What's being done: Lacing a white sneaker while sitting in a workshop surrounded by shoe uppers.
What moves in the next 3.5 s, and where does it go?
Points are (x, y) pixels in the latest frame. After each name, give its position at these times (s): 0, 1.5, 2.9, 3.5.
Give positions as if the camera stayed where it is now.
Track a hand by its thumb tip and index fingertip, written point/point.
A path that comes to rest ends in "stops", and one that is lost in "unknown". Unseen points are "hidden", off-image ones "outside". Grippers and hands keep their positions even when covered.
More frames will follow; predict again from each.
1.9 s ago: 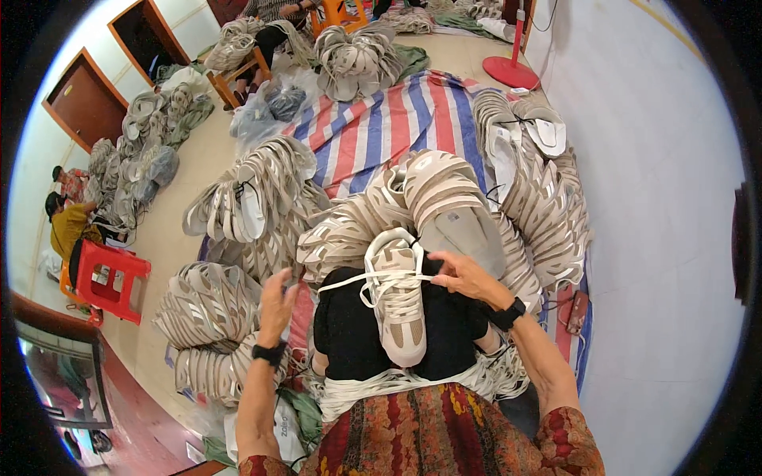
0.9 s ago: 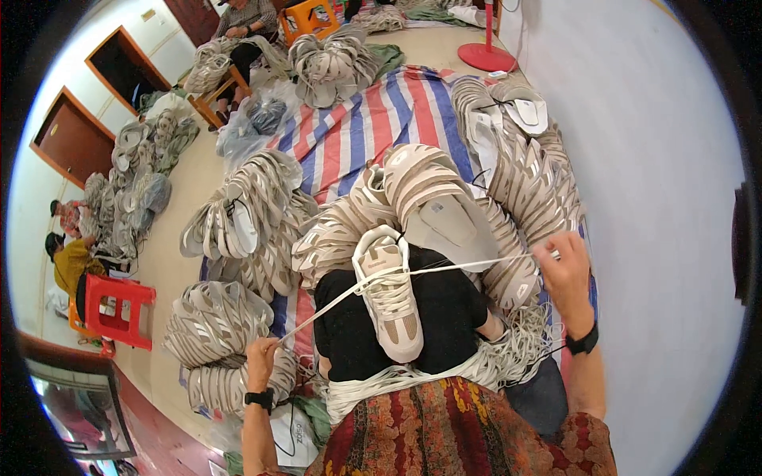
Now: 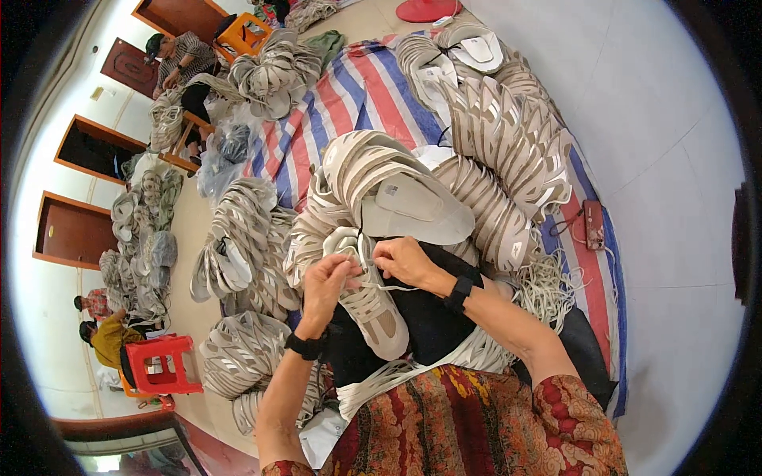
white shoelace: (364, 281) (350, 290) (355, 277) (342, 272)
left hand: (345, 263)/(351, 258) (333, 289)/(339, 293) (325, 270)/(322, 268) (265, 291)/(265, 295)
right hand: (376, 259)/(378, 261) (341, 280)/(339, 276) (383, 243)/(383, 231) (372, 261)/(371, 258)

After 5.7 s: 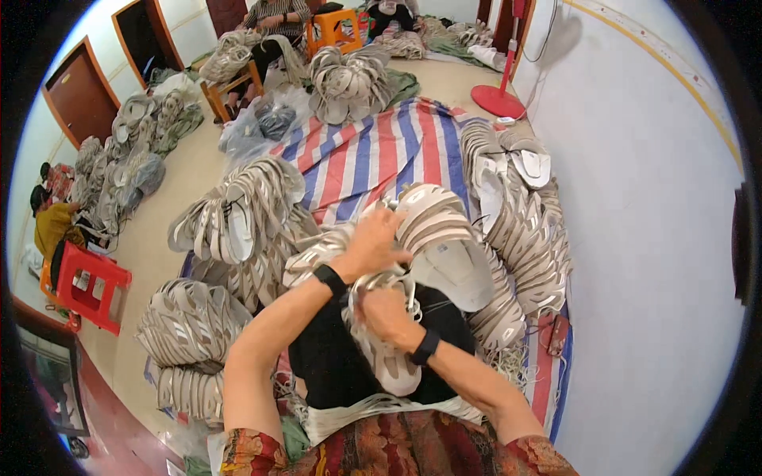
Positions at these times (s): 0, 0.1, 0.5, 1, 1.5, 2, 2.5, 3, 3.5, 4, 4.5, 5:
white and beige sneaker upper: (386, 333) (388, 336) (417, 300) (444, 293) (441, 281) (441, 281) (441, 281) (441, 281) (441, 281) (441, 281) (464, 289) (481, 294)
white and beige sneaker upper: hidden hidden (377, 317) (377, 317) (381, 321) (374, 324) (371, 329) (374, 341) (403, 334) (402, 321) (394, 339) (392, 335)
strung stack of beige shoe uppers: (436, 228) (436, 228) (428, 213) (426, 218) (428, 228) (428, 228) (428, 228) (428, 228) (428, 228) (428, 228) (468, 238) (480, 235)
left hand: (404, 246)/(400, 209) (417, 257)/(419, 217) (384, 242)/(384, 206) (390, 247)/(387, 222) (383, 290)/(372, 279) (343, 296)/(361, 263) (342, 298)/(363, 271) (346, 306)/(352, 287) (375, 287)/(381, 258) (382, 273)/(391, 252) (372, 291)/(386, 270) (376, 279)/(385, 264)
right hand: (362, 301)/(370, 304) (363, 311)/(373, 314) (425, 261)/(425, 268) (459, 254)/(449, 253) (486, 306)/(482, 283) (398, 300)/(387, 290) (385, 289)/(386, 278) (398, 299)/(408, 299) (433, 281)/(446, 286) (436, 275)/(443, 287) (424, 305)/(433, 308) (442, 267)/(445, 280)

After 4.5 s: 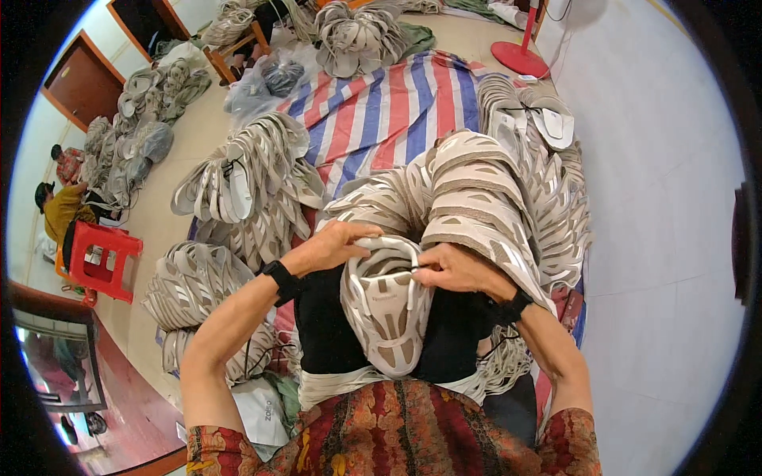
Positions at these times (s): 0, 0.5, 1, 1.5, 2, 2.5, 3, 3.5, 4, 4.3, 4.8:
white and beige sneaker upper: (464, 255) (485, 262) (492, 265) stops
white shoelace: hidden hidden hidden hidden hidden hidden (487, 365) (460, 372) (451, 368) (418, 378) (390, 322)
strung stack of beige shoe uppers: (474, 196) (490, 194) (491, 183) stops
left hand: (365, 252)/(381, 229) (373, 238)/(383, 222) (371, 290)/(384, 227) (378, 322)/(386, 287) (393, 467)/(408, 444) (371, 444)/(378, 431) (355, 404)/(360, 408) (453, 379)/(445, 386) (387, 386)/(392, 391) (411, 380)/(405, 384) (373, 307)/(367, 313)
right hand: (420, 269)/(430, 273) (445, 227)/(448, 242) (423, 260)/(414, 241) (440, 337)/(439, 325) (428, 397)/(429, 389) (424, 401)/(426, 395) (619, 305)/(615, 303) (475, 372)/(476, 344) (512, 350)/(514, 347) (428, 377)/(425, 356) (407, 323)/(408, 318)

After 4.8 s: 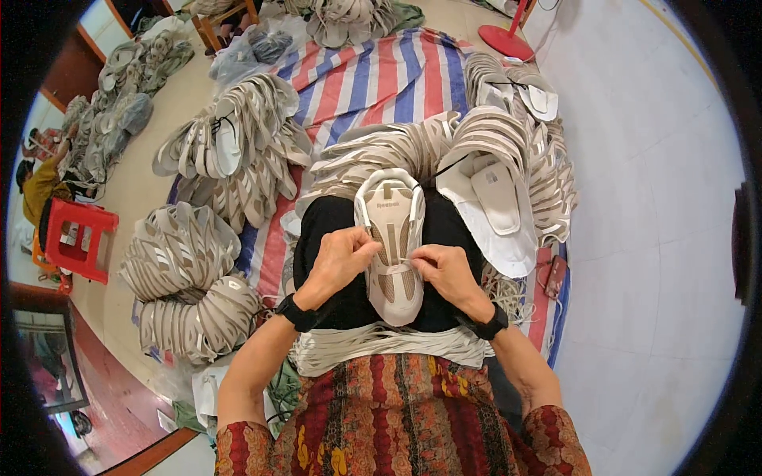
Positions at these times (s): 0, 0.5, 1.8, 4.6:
white and beige sneaker upper: (391, 246) (391, 246) (390, 245) (403, 228)
white shoelace: (395, 263) (396, 264) (393, 266) (400, 241)
left hand: (378, 246)/(370, 254) (385, 264)/(373, 272) (390, 268)/(379, 272) (90, 408)/(87, 401)

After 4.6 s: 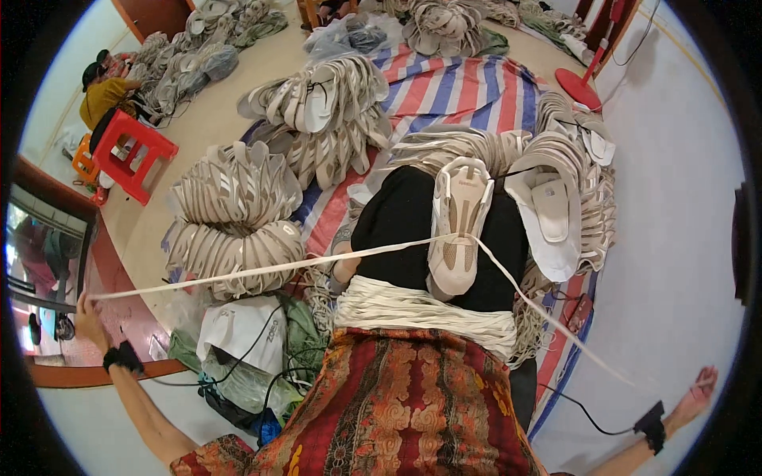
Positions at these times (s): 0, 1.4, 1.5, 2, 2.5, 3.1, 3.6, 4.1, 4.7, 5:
white and beige sneaker upper: (458, 226) (453, 236) (469, 232) (502, 223) (460, 240) (439, 237) (451, 235) (459, 237) (452, 240) (447, 235)
white shoelace: (452, 238) (424, 226) (427, 229) (424, 250) (472, 242) (467, 240) (435, 238) (437, 247) (439, 247) (441, 234)
left hand: (88, 298)/(88, 291) (482, 232)/(475, 233) (490, 237)/(484, 235) (500, 241)/(497, 237) (477, 223)/(477, 219) (458, 214)/(459, 209) (426, 209)/(427, 203) (437, 242)/(437, 250) (444, 242)/(435, 252) (440, 245)/(447, 218)

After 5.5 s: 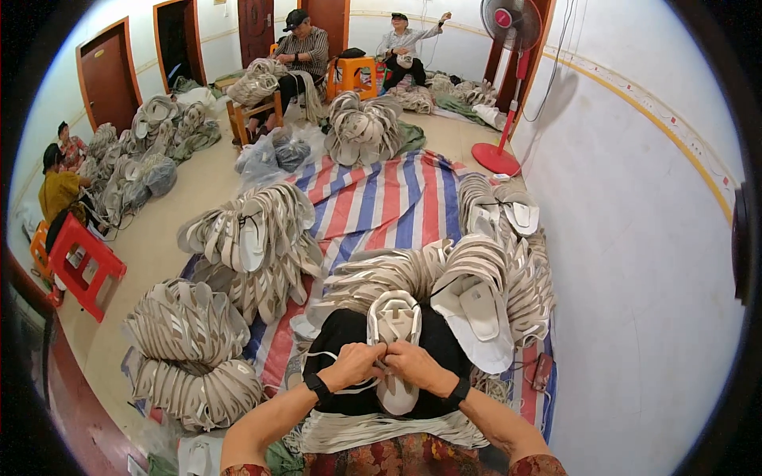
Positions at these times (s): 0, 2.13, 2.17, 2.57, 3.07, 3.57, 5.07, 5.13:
white shoelace: (375, 381) (390, 366) (388, 367) (392, 364) (392, 360) (389, 360) (398, 367) (401, 363)
left hand: (384, 373)/(380, 357) (385, 320)/(385, 334) (385, 320)/(385, 333) (382, 315)/(383, 325) (376, 305)/(382, 304) (373, 304)/(377, 296) (401, 418)/(407, 410) (401, 418)/(406, 412)
right hand: (390, 366)/(388, 361) (394, 333)/(397, 334) (396, 331)/(398, 332) (400, 328)/(399, 330) (398, 313)/(397, 315) (382, 312)/(382, 318) (486, 268)/(471, 277) (544, 226)/(530, 228)

